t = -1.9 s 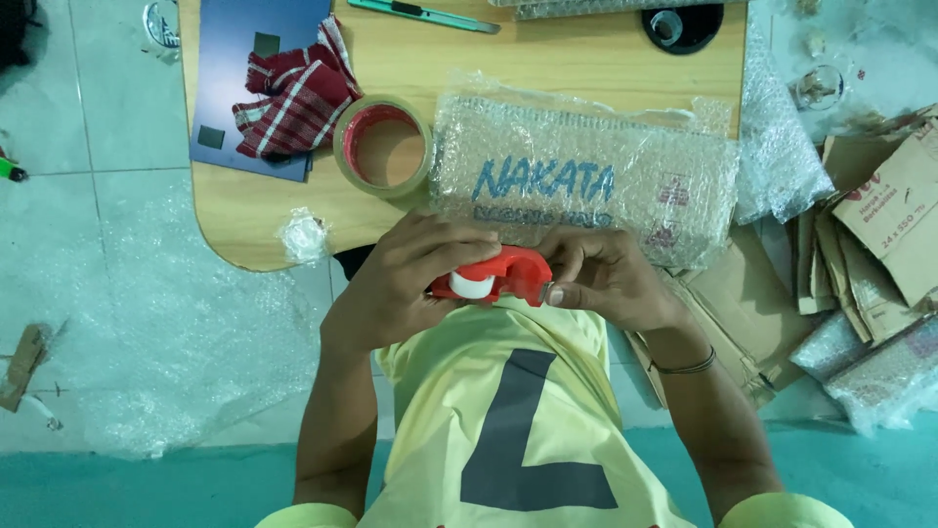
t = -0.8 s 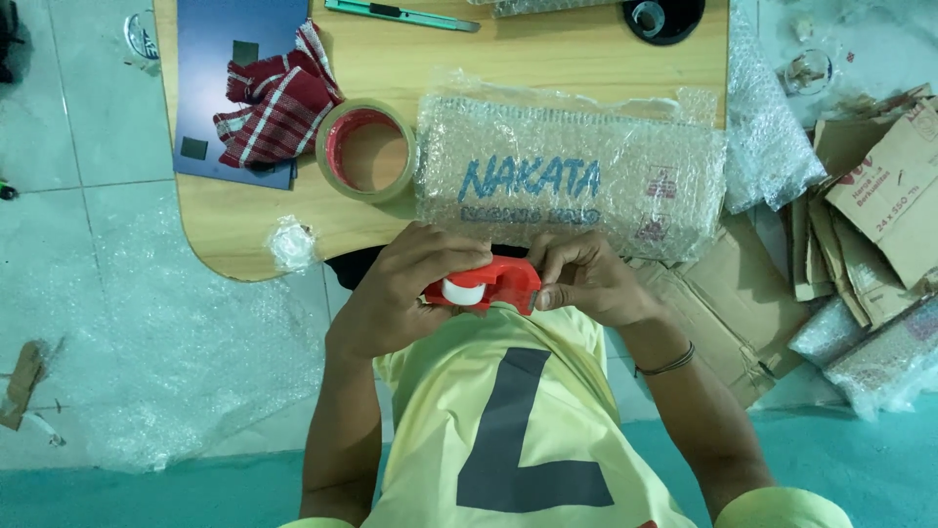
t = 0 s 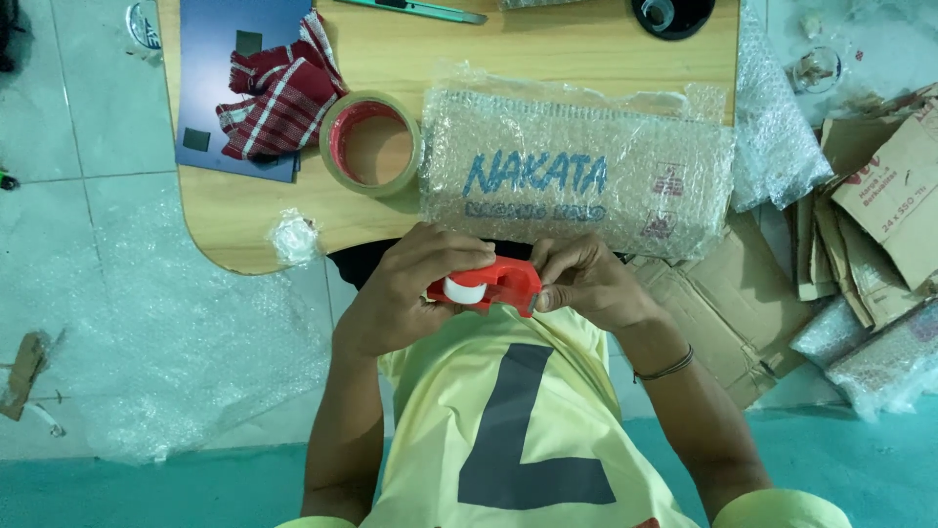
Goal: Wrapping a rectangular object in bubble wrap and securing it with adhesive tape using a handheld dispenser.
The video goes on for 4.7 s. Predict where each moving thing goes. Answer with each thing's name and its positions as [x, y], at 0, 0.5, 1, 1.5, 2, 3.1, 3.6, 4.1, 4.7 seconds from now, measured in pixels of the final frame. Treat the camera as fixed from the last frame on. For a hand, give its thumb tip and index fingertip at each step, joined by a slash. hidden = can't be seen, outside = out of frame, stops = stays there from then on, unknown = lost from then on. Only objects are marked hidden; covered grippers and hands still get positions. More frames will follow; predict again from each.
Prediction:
red tape dispenser: [485, 285] [484, 286] [442, 275] [251, 251] [242, 237] [251, 240] stops
left hand: [489, 310]/[488, 266] [488, 312]/[485, 267] [460, 302]/[443, 246] [297, 264]/[231, 229] [295, 230]/[198, 207] [470, 316]/[467, 326] [379, 270]/[378, 275] [433, 101]/[424, 95] [479, 74]/[480, 76]
right hand: [532, 304]/[538, 299] [535, 300]/[541, 298] [547, 284]/[535, 277] [537, 274]/[534, 254] [528, 272]/[586, 183] [523, 290]/[475, 262] [540, 202]/[549, 178] [479, 141]/[511, 86] [497, 139]/[507, 105]

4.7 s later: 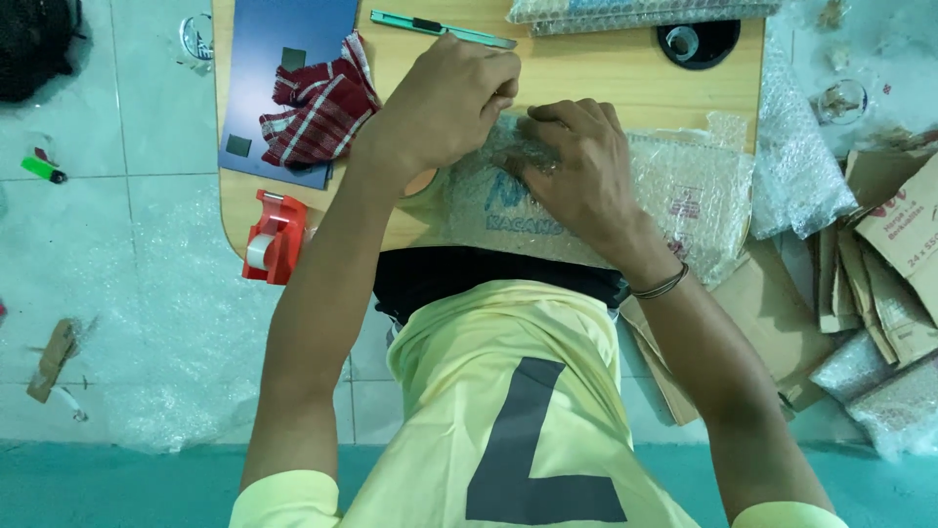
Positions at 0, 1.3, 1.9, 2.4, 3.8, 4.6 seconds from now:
red tape dispenser: [274, 238] [274, 238] [274, 238] [274, 238] [266, 222] [487, 276]
left hand: [498, 96]/[499, 99] [473, 147]/[492, 145] [458, 184]/[487, 155] [489, 168]/[486, 160] [286, 267]/[238, 239] [459, 301]/[463, 247]
right hand: [511, 159]/[523, 127] [517, 158]/[525, 129] [502, 162]/[526, 129] [511, 161]/[525, 129] [568, 252]/[568, 267] [570, 272]/[565, 270]

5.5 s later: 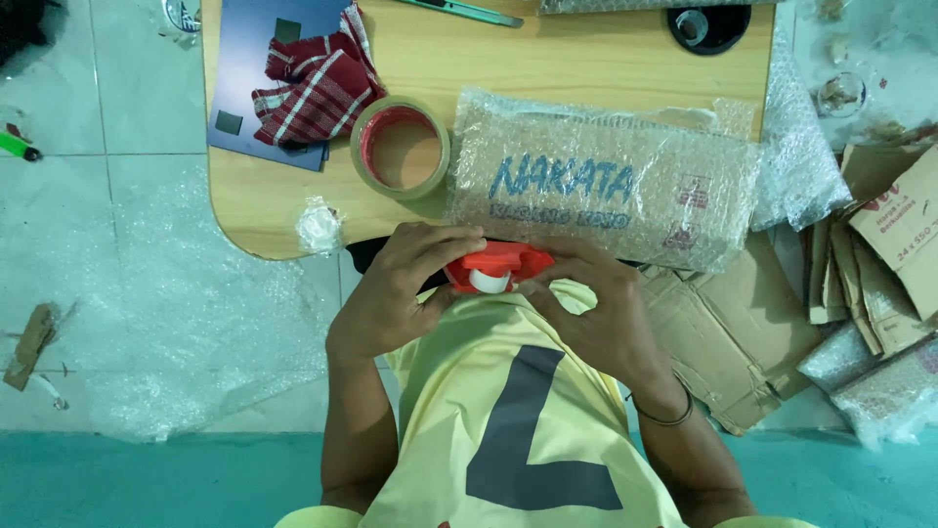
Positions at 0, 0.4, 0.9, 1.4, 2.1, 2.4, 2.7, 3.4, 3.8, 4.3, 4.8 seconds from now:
red tape dispenser: [497, 267] [492, 276] [487, 277] [486, 273] [485, 269] [488, 269] [487, 267] [493, 272] [493, 275] [490, 273] [444, 257]
left hand: [469, 284]/[483, 243] [462, 296]/[471, 244] [459, 300]/[467, 246] [454, 293]/[466, 244] [455, 288]/[461, 233] [457, 285]/[462, 233] [457, 281]/[462, 230] [462, 290]/[468, 234] [456, 290]/[470, 238] [454, 288]/[462, 235] [415, 284]/[413, 224]
right hand: [528, 285]/[535, 284] [545, 300]/[545, 301] [547, 298]/[546, 298] [549, 294]/[544, 293] [555, 287]/[556, 294] [551, 286]/[553, 291] [552, 287]/[555, 294] [550, 286]/[556, 296] [545, 299]/[552, 304] [547, 289]/[548, 296] [583, 287]/[560, 286]

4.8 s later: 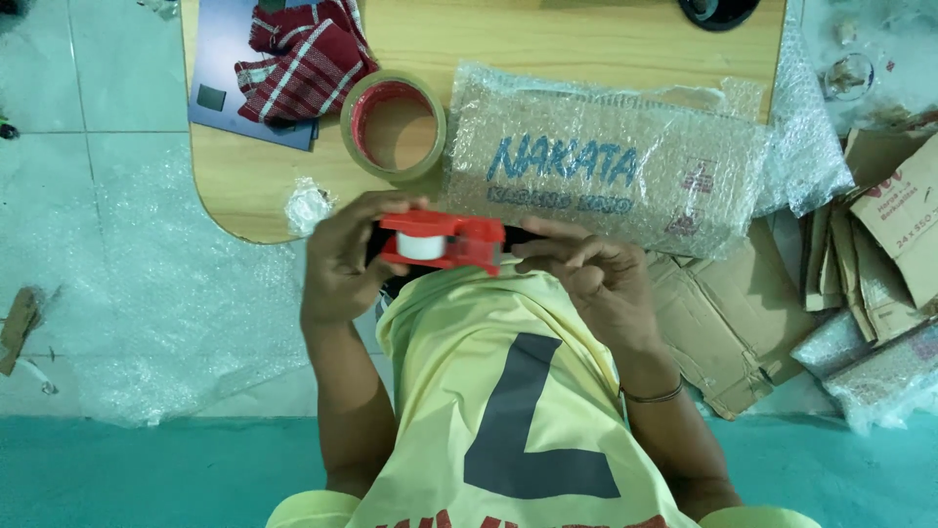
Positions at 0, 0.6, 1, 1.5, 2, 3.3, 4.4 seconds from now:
red tape dispenser: [441, 242] [270, 189] stops
left hand: [411, 270]/[408, 207] [275, 225]/[217, 185] [301, 232]/[214, 182] [531, 308]/[566, 294] [484, 274]/[482, 274] [594, 108]/[611, 113] [611, 155]/[623, 96]
right hand: [585, 272]/[561, 271] [563, 259]/[567, 239] [561, 275]/[616, 166] [630, 245]/[562, 185] [598, 273]/[617, 195] [629, 155]/[631, 110] [614, 153]/[630, 102]

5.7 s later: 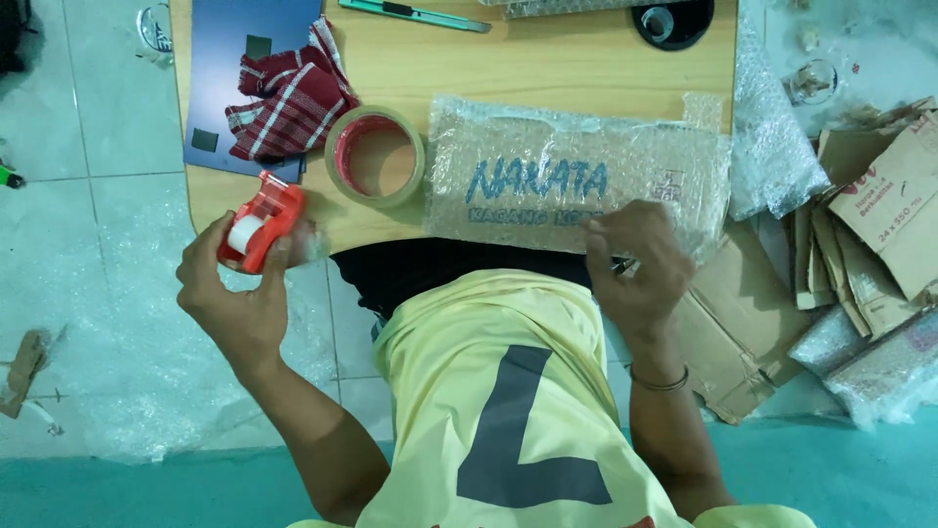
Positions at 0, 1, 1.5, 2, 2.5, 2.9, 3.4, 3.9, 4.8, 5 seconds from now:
red tape dispenser: [261, 224] [487, 268] [480, 271] [468, 271] [470, 274] [472, 275] [478, 277] [472, 279] [277, 219] [269, 215]
left hand: [291, 237]/[231, 214] [479, 281]/[488, 254] [467, 277]/[480, 256] [447, 273]/[460, 255] [446, 271]/[460, 257] [453, 274]/[461, 259] [460, 280]/[468, 261] [456, 286]/[460, 261] [305, 232]/[249, 207] [303, 230]/[241, 205]
right hand: [588, 230]/[586, 230] [503, 274]/[510, 265] [506, 292]/[513, 294] [523, 297]/[527, 301] [525, 295]/[537, 298] [526, 296]/[535, 298] [529, 297]/[540, 299] [527, 296]/[531, 298] [562, 266]/[550, 258] [547, 277]/[544, 262]

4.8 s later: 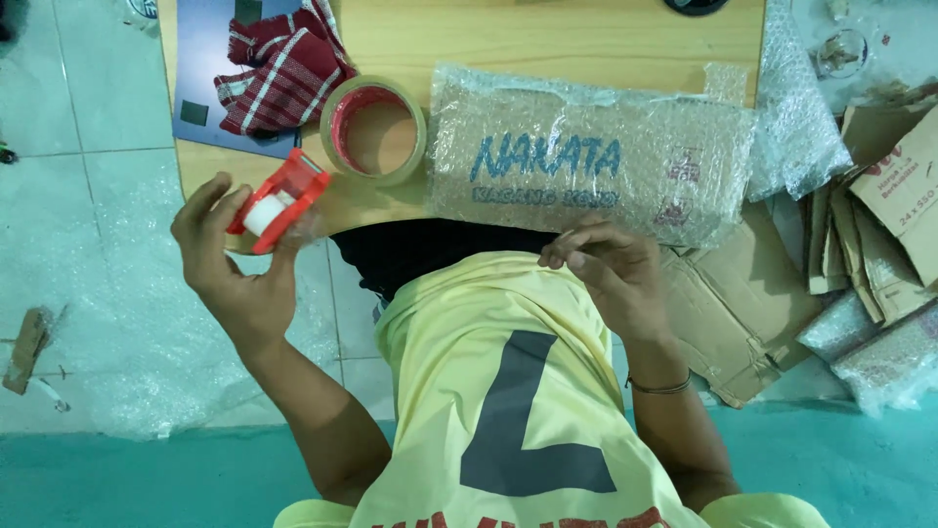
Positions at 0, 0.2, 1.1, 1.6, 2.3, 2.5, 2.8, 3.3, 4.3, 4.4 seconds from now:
bubble-wrapped cardboard package: [589, 155] [589, 155] [589, 155] [589, 155] [594, 182] [602, 181] [594, 180] [608, 184] [589, 191] [588, 192]
left hand: [307, 217]/[249, 190] [306, 214]/[241, 187] [536, 323]/[529, 336] [497, 359]/[487, 354] [541, 312]/[546, 301] [554, 294]/[560, 282] [580, 274]/[584, 260] [700, 178]/[725, 164] [766, 134]/[792, 130] [742, 137]/[769, 133]
right hand: [574, 257]/[561, 247] [559, 268]/[556, 252] [552, 326]/[522, 233] [739, 155]/[779, 89] [764, 116]/[752, 104] [754, 127]/[767, 99] [734, 157]/[754, 117] [732, 169]/[740, 143] [719, 212]/[704, 196] [721, 212]/[705, 195]

